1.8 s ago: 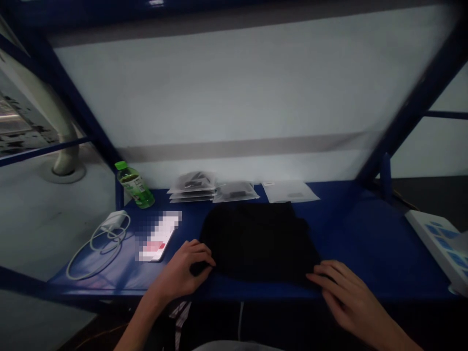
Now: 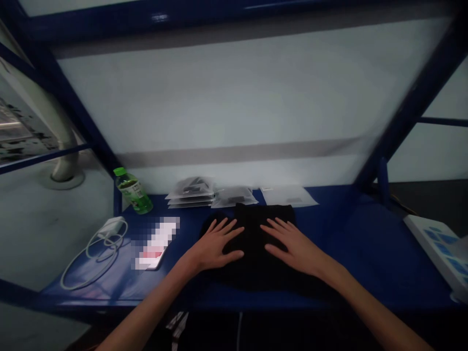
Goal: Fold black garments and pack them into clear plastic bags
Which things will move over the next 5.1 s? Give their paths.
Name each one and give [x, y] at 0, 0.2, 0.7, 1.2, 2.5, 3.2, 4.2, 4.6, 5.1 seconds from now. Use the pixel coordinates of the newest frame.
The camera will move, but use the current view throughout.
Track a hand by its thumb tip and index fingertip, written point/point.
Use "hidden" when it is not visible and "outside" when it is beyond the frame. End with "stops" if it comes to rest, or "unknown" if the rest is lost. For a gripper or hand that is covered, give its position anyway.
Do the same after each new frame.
frosted plastic zip bag: [234, 196] [234, 196] [234, 196] [234, 196] [235, 227] [237, 227] [250, 224] stops

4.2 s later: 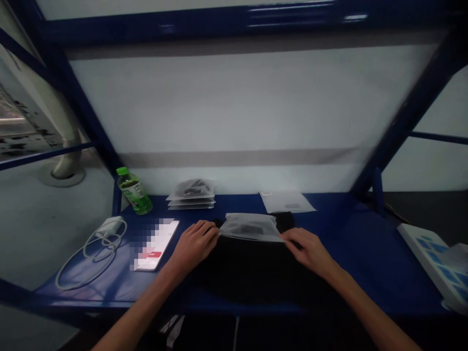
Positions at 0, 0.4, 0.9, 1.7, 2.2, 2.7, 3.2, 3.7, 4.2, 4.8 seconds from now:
black garment: hidden [249, 231] [253, 237] [254, 260] [257, 260] [257, 261] [263, 248] [265, 248] [264, 244] [261, 249]
frosted plastic zip bag: [250, 227] [249, 225] [250, 225] [251, 226] [276, 199] [287, 200] stops
left hand: [216, 235]/[219, 234] [242, 246]/[251, 236] [253, 240]/[255, 229] [242, 277]/[253, 261] [242, 280]/[254, 261] [240, 284]/[255, 259] [274, 239]/[270, 241] [296, 252]/[284, 237] [259, 227]/[258, 228] [239, 237]/[241, 225]
right hand: [287, 241]/[280, 241] [283, 240]/[278, 241] [280, 241]/[275, 242] [283, 239]/[279, 239] [300, 207]/[293, 202] [307, 211]/[303, 200] [302, 224]/[296, 219] [304, 225]/[297, 221] [294, 247]/[283, 241] [296, 246]/[285, 242]

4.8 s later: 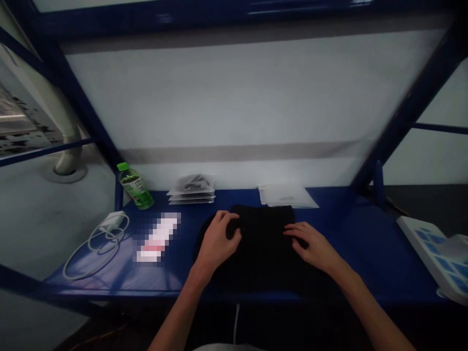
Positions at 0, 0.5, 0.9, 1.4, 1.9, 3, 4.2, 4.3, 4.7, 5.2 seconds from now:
black garment: [260, 242] [261, 243] [251, 245] [253, 244] [251, 243] [252, 243] [249, 245] stops
left hand: [238, 229]/[241, 219] [247, 223]/[248, 224] [200, 226]/[199, 227] [215, 227]/[224, 219] [212, 226]/[214, 226] [234, 222]/[239, 217] [240, 230]/[241, 216] [239, 241]/[239, 218] [238, 253]/[238, 223] [224, 220]/[226, 204]
right hand: [294, 238]/[283, 235] [294, 239]/[284, 235] [294, 237]/[285, 235] [286, 239]/[283, 234] [295, 239]/[291, 239] [295, 232]/[292, 223] [268, 232]/[264, 219] [265, 244]/[261, 221] [267, 262]/[262, 230] [267, 261]/[262, 230]

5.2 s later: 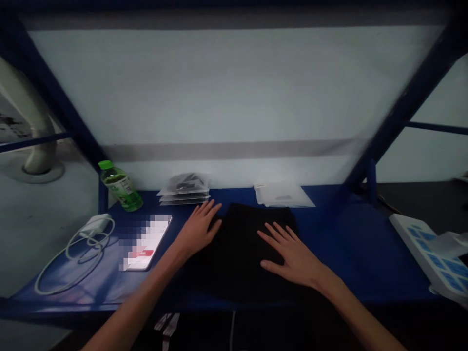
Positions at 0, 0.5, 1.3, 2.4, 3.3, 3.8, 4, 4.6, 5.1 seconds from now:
black garment: hidden hidden hidden hidden [248, 224] [248, 228] [249, 232] [250, 254] [250, 255]
frosted plastic zip bag: [185, 181] [185, 182] [234, 225] [246, 223] [247, 217] [246, 219] [246, 219] [252, 216] [280, 195]
left hand: [219, 221]/[221, 204] [201, 192]/[207, 185] [247, 244]/[257, 238] [212, 229]/[216, 230] [243, 231]/[253, 222] [254, 240]/[255, 223] [248, 234]/[255, 224] [239, 279]/[257, 267] [245, 276]/[258, 261]

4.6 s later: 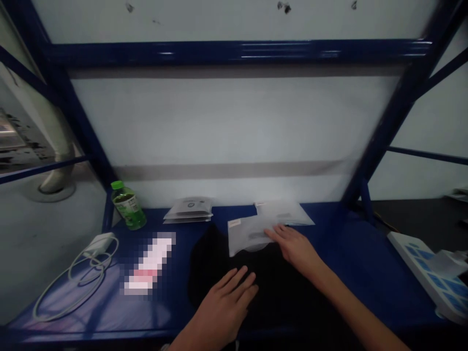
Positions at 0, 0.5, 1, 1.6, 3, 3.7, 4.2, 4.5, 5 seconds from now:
black garment: [253, 274] [253, 275] [261, 265] [264, 264] [259, 265] [250, 268] [253, 269] stops
frosted plastic zip bag: [254, 234] [280, 213] stops
left hand: [242, 302]/[260, 288] [248, 298]/[261, 282] [274, 255]/[270, 257] [289, 267]/[284, 258] [249, 245]/[249, 243] [213, 247]/[220, 236] [216, 250]/[220, 250] [211, 275]/[214, 276] [215, 285]/[214, 292]
right hand: [286, 242]/[265, 230] [293, 217]/[285, 211] [297, 229]/[289, 223] [299, 244]/[289, 237] [279, 271]/[268, 257] [283, 264]/[276, 247] [299, 266]/[298, 266] [313, 283]/[291, 268] [316, 324]/[297, 305]

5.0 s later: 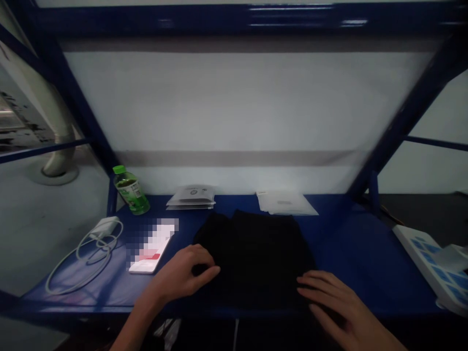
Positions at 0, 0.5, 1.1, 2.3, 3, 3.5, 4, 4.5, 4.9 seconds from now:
frosted zip bag with black garment inside: [192, 193] [192, 193] [192, 193] [192, 193] [192, 194] [208, 199] [239, 229] [242, 228] [254, 228]
left hand: [218, 268]/[217, 275] [235, 234]/[243, 229] [238, 212]/[242, 208] [242, 256]/[245, 233] [204, 205]/[210, 190] [215, 208]/[227, 197] [247, 245]/[264, 234] [263, 252]/[266, 252] [238, 238]/[241, 240]
right hand: [315, 309]/[297, 290] [304, 255]/[295, 245] [295, 218]/[292, 214] unknown

